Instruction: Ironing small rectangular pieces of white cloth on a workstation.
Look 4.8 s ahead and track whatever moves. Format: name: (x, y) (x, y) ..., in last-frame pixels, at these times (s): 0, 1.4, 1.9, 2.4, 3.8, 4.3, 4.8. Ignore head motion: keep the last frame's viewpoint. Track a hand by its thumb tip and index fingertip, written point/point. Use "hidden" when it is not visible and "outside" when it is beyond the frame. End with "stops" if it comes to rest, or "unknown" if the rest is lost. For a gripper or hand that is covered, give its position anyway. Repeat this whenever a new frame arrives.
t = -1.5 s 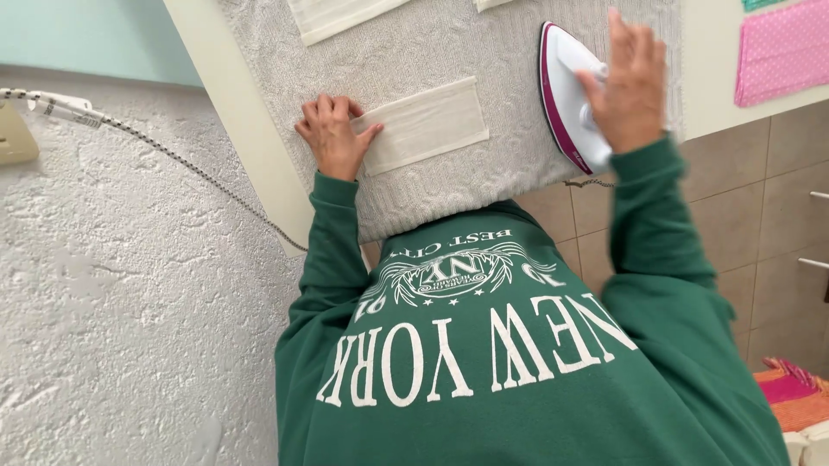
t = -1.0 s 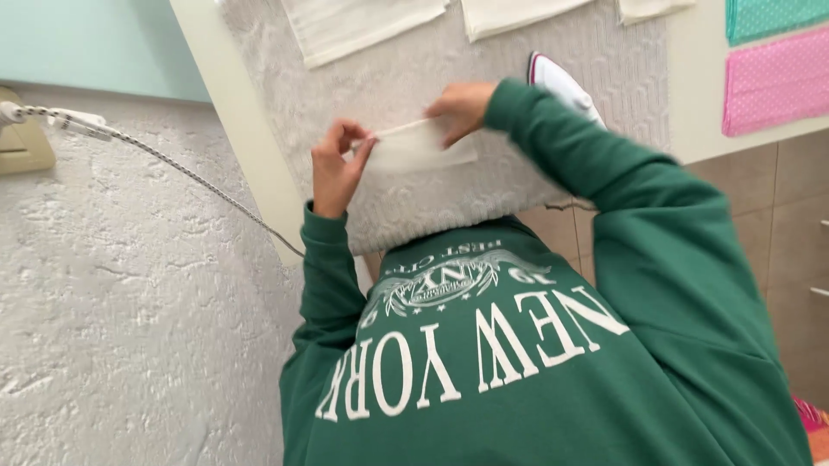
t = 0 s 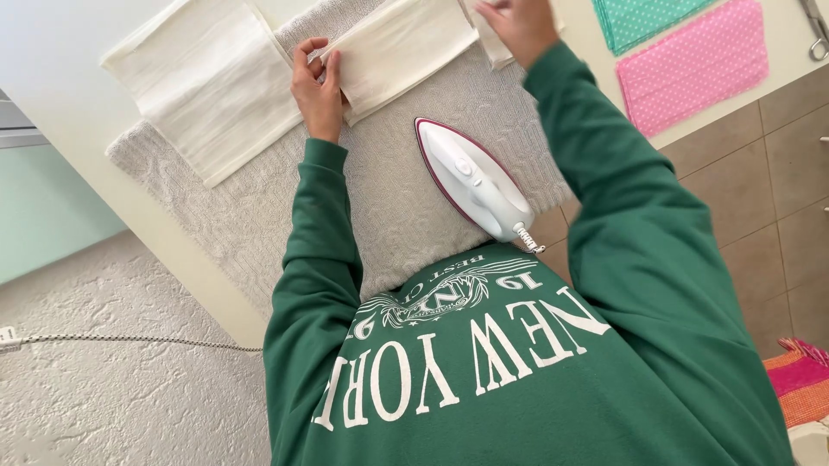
white and magenta iron: (474, 179) (474, 179) (474, 179) (474, 179) (384, 206) (326, 215) (269, 254)
white rectangular cloth piece: (402, 52) (340, 92) stops
white rectangular cloth piece: (496, 41) (496, 20) (403, 86) (284, 185) (255, 248) stops
left hand: (339, 54)/(324, 40) (317, 85)/(290, 67) (422, 84)/(413, 56) (265, 196)/(256, 190) (265, 264)/(253, 246) (261, 281)/(238, 252) (244, 282)/(226, 258)
right hand: (477, 7)/(484, 1) (508, 6)/outside (403, 62)/(405, 48) (346, 132)/(342, 133) (393, 200)/(398, 193) (332, 209)/(339, 200) (266, 254)/(286, 248)

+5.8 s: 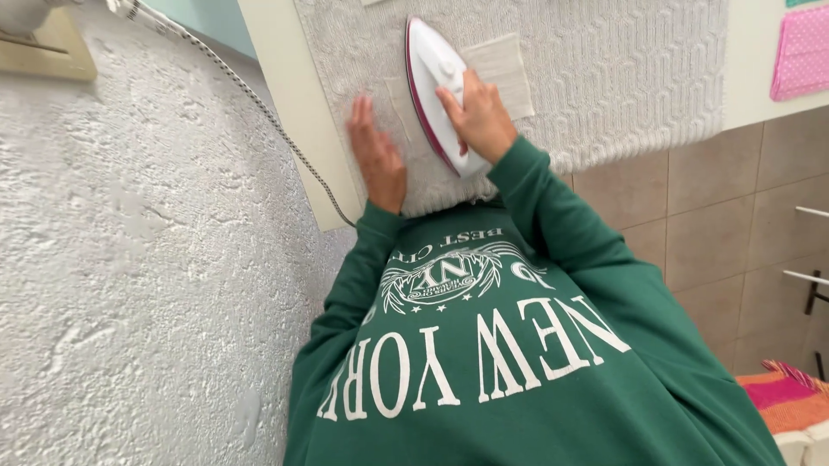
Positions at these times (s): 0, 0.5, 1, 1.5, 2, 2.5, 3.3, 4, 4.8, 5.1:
white and magenta iron: (440, 95) (487, 80) (511, 67) (553, 73) (714, 37) (774, 18) stops
white rectangular cloth piece: (469, 78) (444, 86) (457, 87) (471, 84) (500, 80) (522, 92) (538, 86) (536, 79) (536, 79) (521, 74)
left hand: (385, 135)/(368, 99) (434, 110)/(410, 75) (434, 109)/(410, 74) (438, 107)/(415, 72) (441, 78)/(427, 46) (484, 80)/(477, 79) (489, 75)/(482, 68) (477, 57)/(479, 46) (476, 68)/(484, 49) (597, 70)/(594, 17)
right hand: (439, 92)/(450, 80) (483, 74)/(497, 80) (512, 61)/(524, 67) (555, 66)/(563, 65) (713, 27)/(745, 6) (511, 78)/(503, 53) (593, 54)/(599, 44) (601, 27)/(604, 20) (605, 27)/(602, 21) (610, 29)/(603, 19)

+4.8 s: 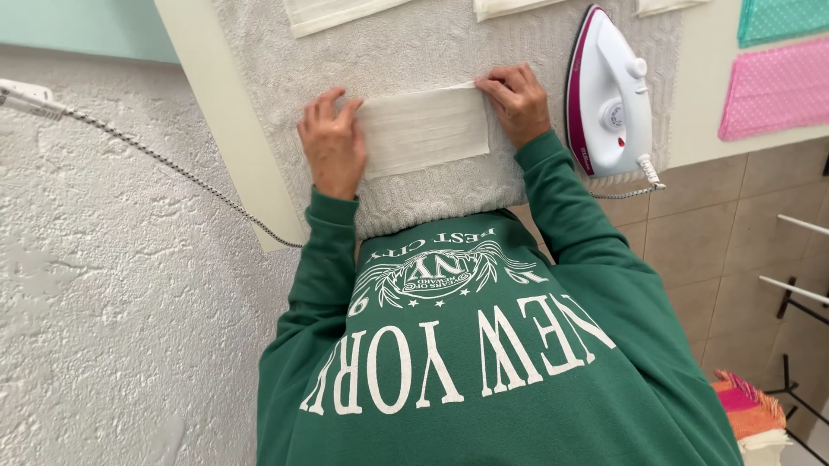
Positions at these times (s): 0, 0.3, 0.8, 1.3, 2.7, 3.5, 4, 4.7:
white and magenta iron: (610, 96) (610, 96) (610, 96) (549, 117) (511, 82) (479, 81) (455, 84) (432, 87)
white rectangular cloth piece: (422, 129) (407, 124) (408, 129) (405, 130) (422, 130) (421, 132) stops
left hand: (354, 120)/(359, 103) (477, 125)/(467, 77) (475, 128)/(460, 82) (475, 130)/(459, 85) (405, 104)/(411, 92) (366, 113)/(374, 98) (355, 112)/(360, 99) (343, 112)/(345, 95)
right hand: (485, 83)/(481, 79) (484, 87)/(475, 80) (603, 63)/(629, 30) (552, 117)/(564, 94) (515, 100)/(531, 73) (479, 97)/(495, 70) (457, 98)/(474, 72) (432, 100)/(448, 73)

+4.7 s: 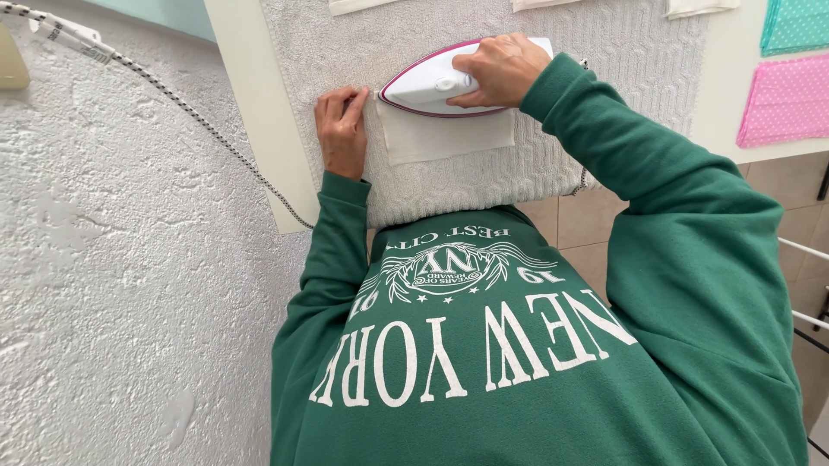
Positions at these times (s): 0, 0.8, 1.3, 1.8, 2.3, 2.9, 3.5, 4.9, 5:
white and magenta iron: (456, 80) (442, 80) (433, 83) (424, 82) (457, 83) (548, 81) (537, 86) (473, 91) (464, 89)
left hand: (364, 104)/(368, 86) (346, 108)/(348, 83) (343, 110)/(344, 84) (340, 109)/(341, 83) (374, 115)/(376, 84) (382, 120)/(378, 89) (392, 105)/(380, 95) (384, 97)/(373, 88) (376, 98)/(364, 82)
right hand: (453, 95)/(470, 68) (440, 93)/(454, 66) (429, 95)/(447, 69) (417, 91)/(439, 66) (452, 91)/(474, 66) (547, 83)/(568, 68) (537, 96)/(562, 74) (472, 106)/(493, 85) (459, 105)/(481, 86)

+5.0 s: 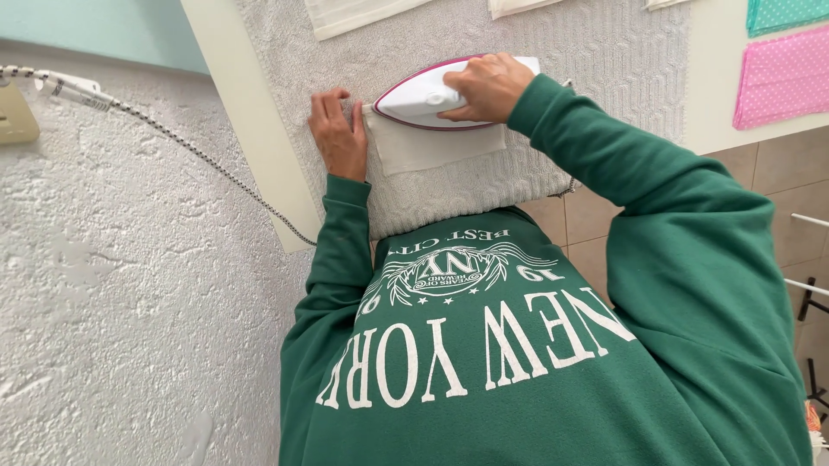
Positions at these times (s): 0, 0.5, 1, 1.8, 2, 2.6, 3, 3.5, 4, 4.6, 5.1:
white and magenta iron: (447, 93) (429, 98) (526, 97) (595, 113) stops
white rectangular cloth piece: (437, 137) (437, 137) (435, 134) (435, 152) (437, 155) (461, 96) (424, 118) (430, 127) (431, 134) (427, 126) (428, 127)
left hand: (361, 107)/(348, 93) (334, 113)/(321, 92) (391, 126)/(371, 85) (468, 112)/(457, 103) (472, 115)/(466, 107) (394, 85)/(387, 69) (378, 165)/(367, 152) (384, 176)/(374, 166) (371, 128)/(364, 113) (365, 112)/(362, 104) (358, 115)/(363, 105)
right hand: (443, 109)/(464, 88) (425, 109)/(445, 87) (526, 100)/(551, 84) (527, 179)/(545, 164) (511, 185)/(529, 168) (557, 108)/(483, 94) (484, 122)/(485, 108) (489, 143)/(501, 120) (475, 87)/(484, 56) (478, 79)/(477, 74) (484, 83)/(480, 81)

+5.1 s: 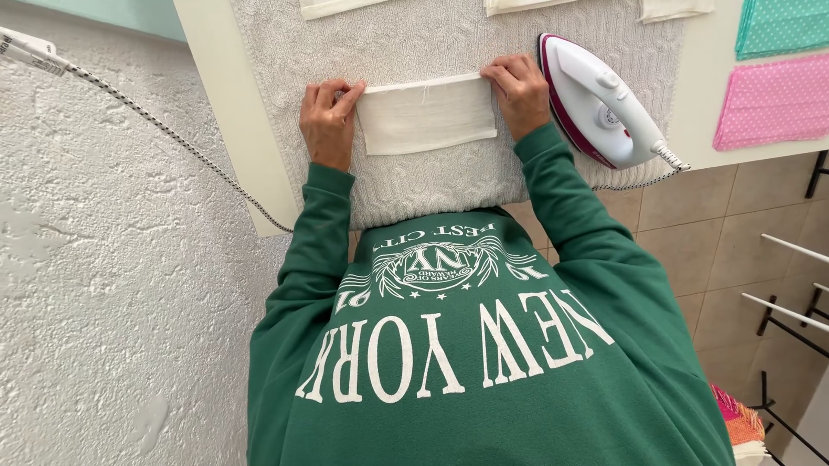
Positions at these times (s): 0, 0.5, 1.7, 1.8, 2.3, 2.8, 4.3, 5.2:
white and magenta iron: (598, 104) (598, 104) (558, 93) (554, 94) (521, 82) (487, 78) (423, 82) (414, 82)
left hand: (355, 96)/(362, 85) (438, 103)/(442, 65) (475, 121)/(468, 72) (476, 122)/(469, 72) (434, 122)/(419, 77) (361, 98)/(360, 79) (320, 105)/(321, 90) (319, 103)/(308, 76)
right hand: (488, 73)/(485, 71) (489, 74)/(482, 70) (550, 100)/(585, 76) (545, 102)/(583, 81) (516, 87)/(549, 68) (478, 89)/(505, 59) (415, 94)/(438, 65) (403, 94)/(429, 67)

